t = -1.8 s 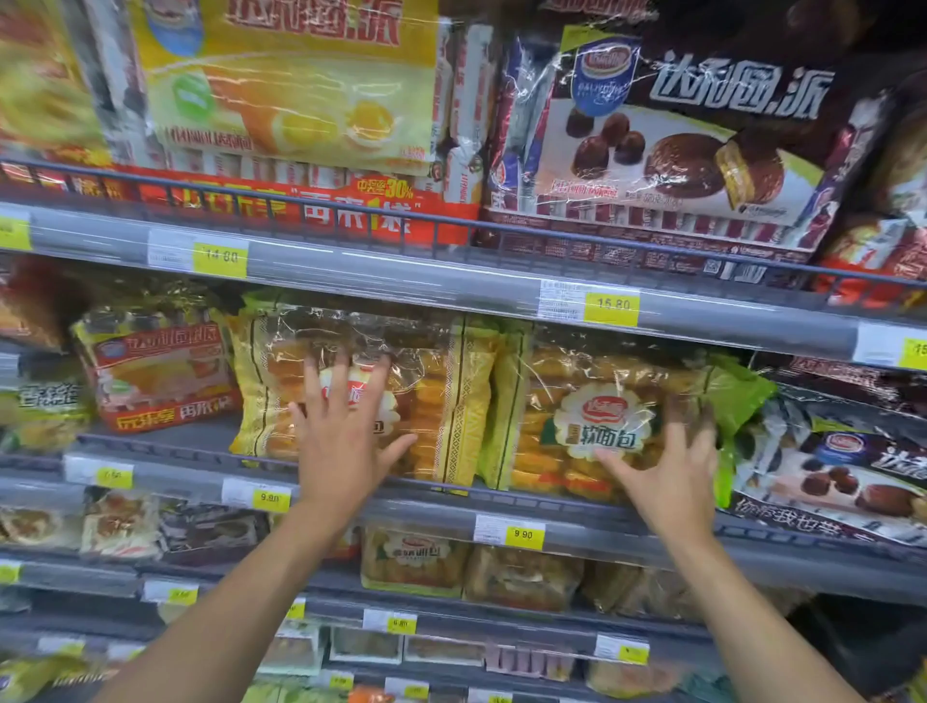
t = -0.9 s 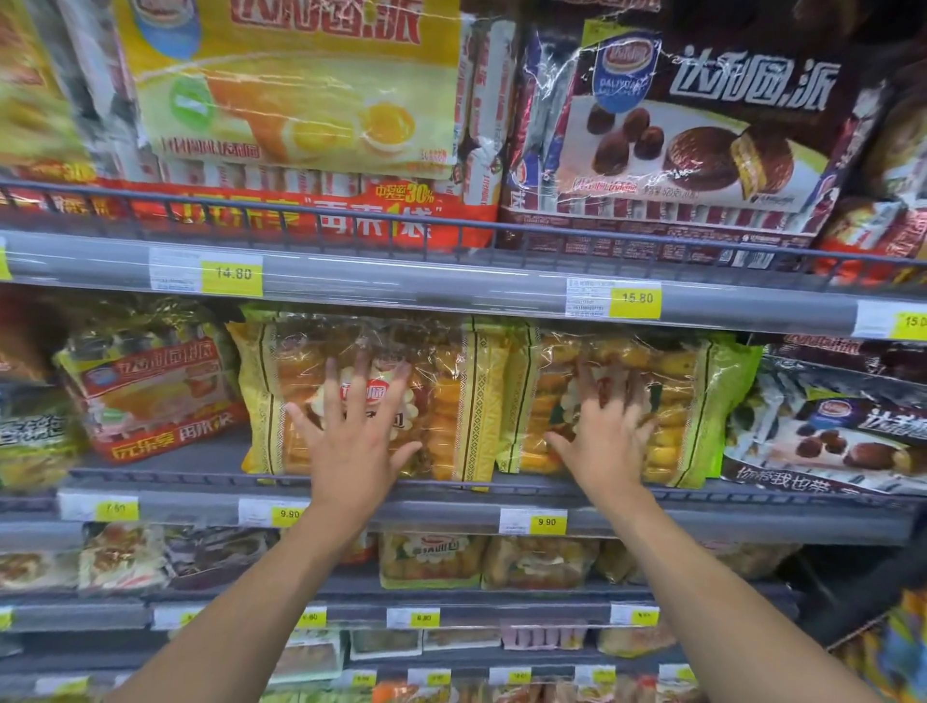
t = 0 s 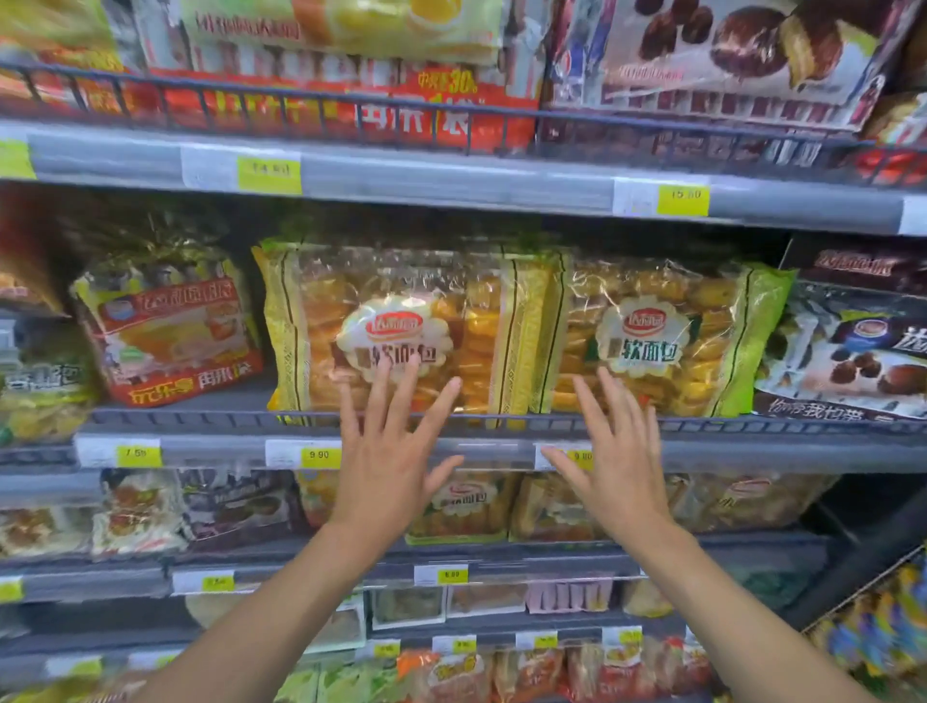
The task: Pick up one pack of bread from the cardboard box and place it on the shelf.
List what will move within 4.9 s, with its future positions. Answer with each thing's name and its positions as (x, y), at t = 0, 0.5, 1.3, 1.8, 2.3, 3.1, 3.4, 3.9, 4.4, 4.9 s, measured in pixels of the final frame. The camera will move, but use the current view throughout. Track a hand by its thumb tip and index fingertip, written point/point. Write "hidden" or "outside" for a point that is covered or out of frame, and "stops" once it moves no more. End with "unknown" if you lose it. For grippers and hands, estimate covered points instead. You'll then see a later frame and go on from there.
small tied bread bag: (558, 507) (558, 507) (558, 507) (558, 507) (563, 504) (565, 493) (564, 489) (562, 500) (563, 497) (565, 512)
left hand: (462, 450)/(449, 375) (439, 546)/(446, 497) (442, 518)/(455, 477) (494, 537)/(514, 509) (551, 529)/(566, 482) (468, 505)/(425, 466) (479, 506)/(440, 460) (486, 520)/(483, 470) (485, 516)/(482, 468) (485, 527)/(481, 481)
right hand: (547, 443)/(579, 377) (502, 546)/(493, 523) (466, 521)/(463, 482) (534, 553)/(536, 534) (549, 530)/(578, 490) (548, 511)/(626, 469) (544, 509)/(618, 464) (525, 523)/(570, 476) (524, 516)/(567, 468) (528, 533)/(568, 483)

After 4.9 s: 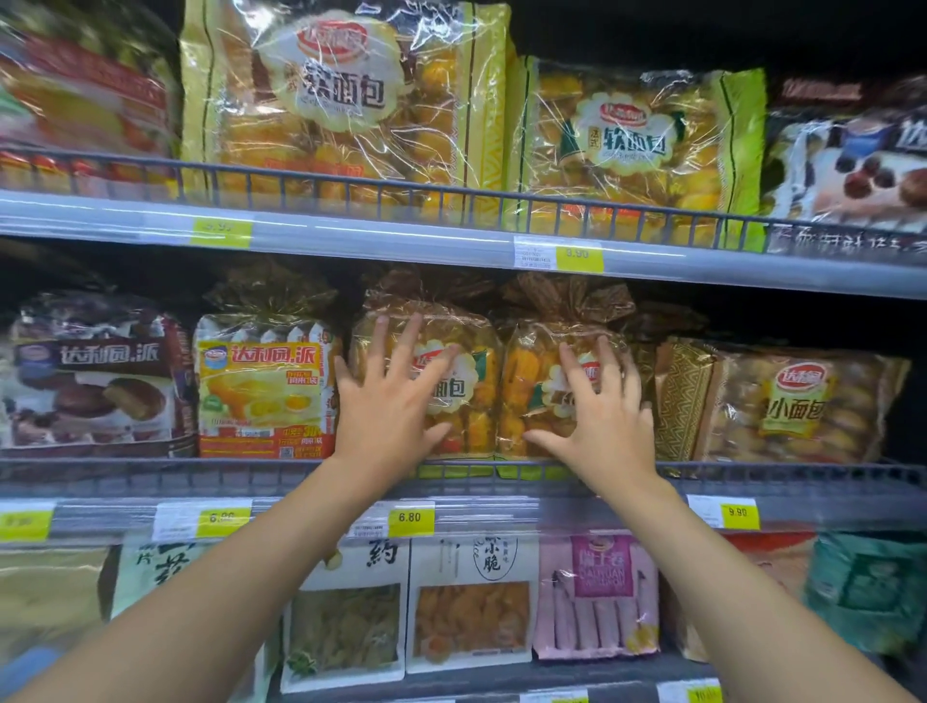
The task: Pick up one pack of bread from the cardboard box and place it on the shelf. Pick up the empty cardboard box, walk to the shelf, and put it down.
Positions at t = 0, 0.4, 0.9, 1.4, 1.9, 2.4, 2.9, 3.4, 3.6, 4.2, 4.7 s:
small tied bread bag: (426, 383) (422, 382) (423, 358) stops
left hand: (457, 426)/(449, 340) (438, 429)/(443, 349) (439, 398)/(442, 341) (811, 431)/(779, 333) unknown
right hand: (520, 433)/(566, 343) (530, 441)/(568, 355) (589, 411)/(589, 345) outside unknown

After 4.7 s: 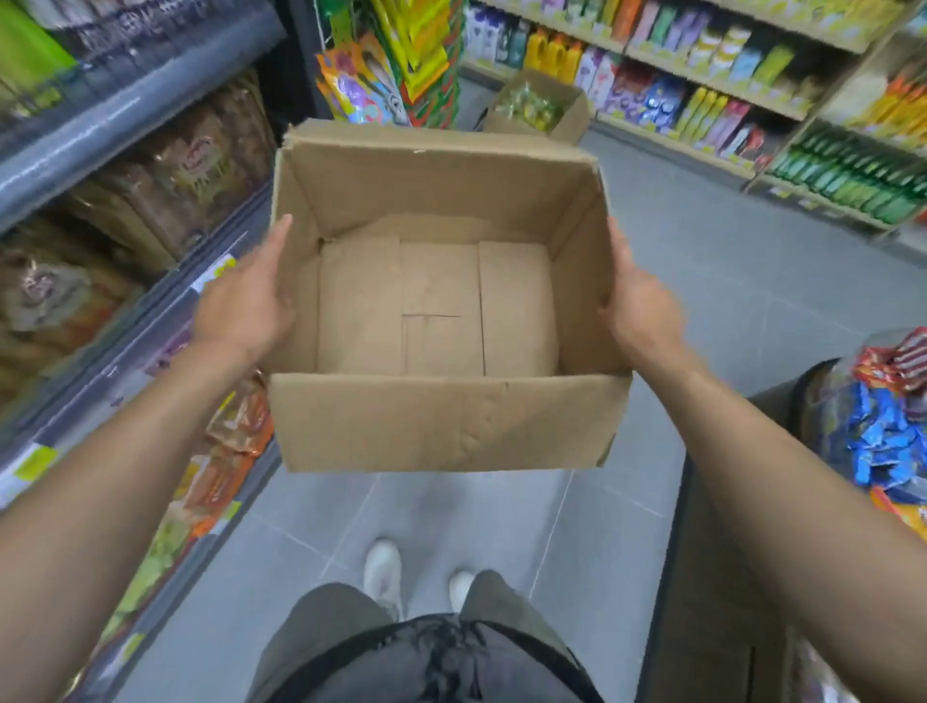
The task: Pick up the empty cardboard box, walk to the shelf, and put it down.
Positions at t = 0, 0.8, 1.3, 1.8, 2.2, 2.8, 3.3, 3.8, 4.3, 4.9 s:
open cardboard box: (446, 302) outside hidden hidden hidden hidden hidden hidden hidden hidden
left hand: (275, 300)/(284, 217) outside unknown
right hand: (609, 305)/(617, 215) (258, 472)/(94, 447) unknown

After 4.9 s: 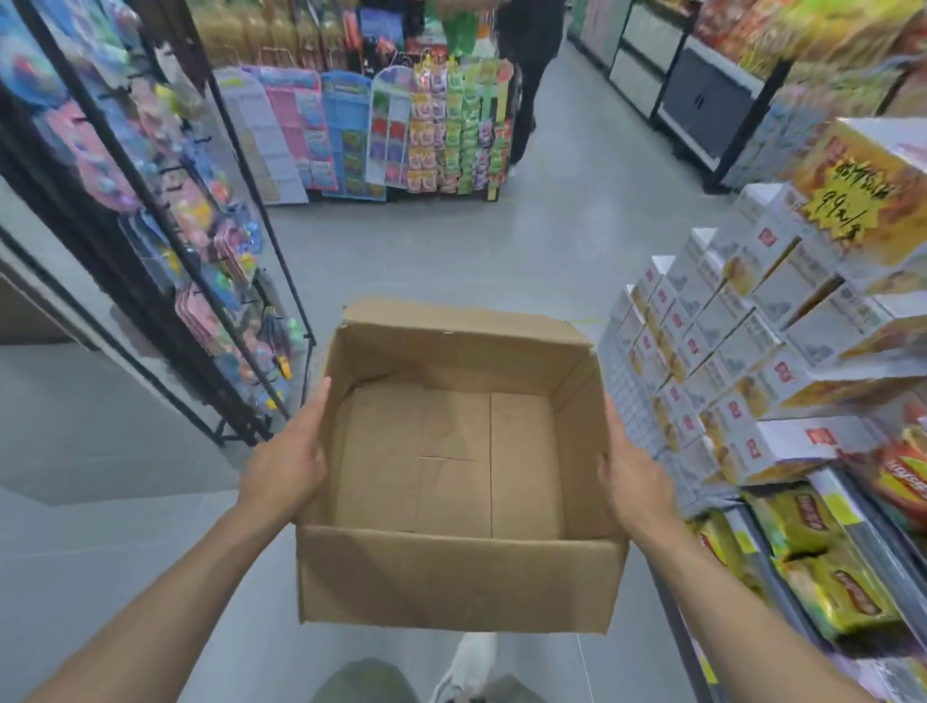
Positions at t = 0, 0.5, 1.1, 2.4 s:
open cardboard box: (463, 464) (533, 351) (582, 400) (587, 510)
left hand: (304, 445)/(325, 371) (435, 305)/(470, 263) (537, 332)/(579, 310) (567, 452)/(598, 449)
right hand: (605, 454)/(618, 390) (643, 398)/(674, 348) (641, 519)/(698, 483) (608, 594)/(644, 584)

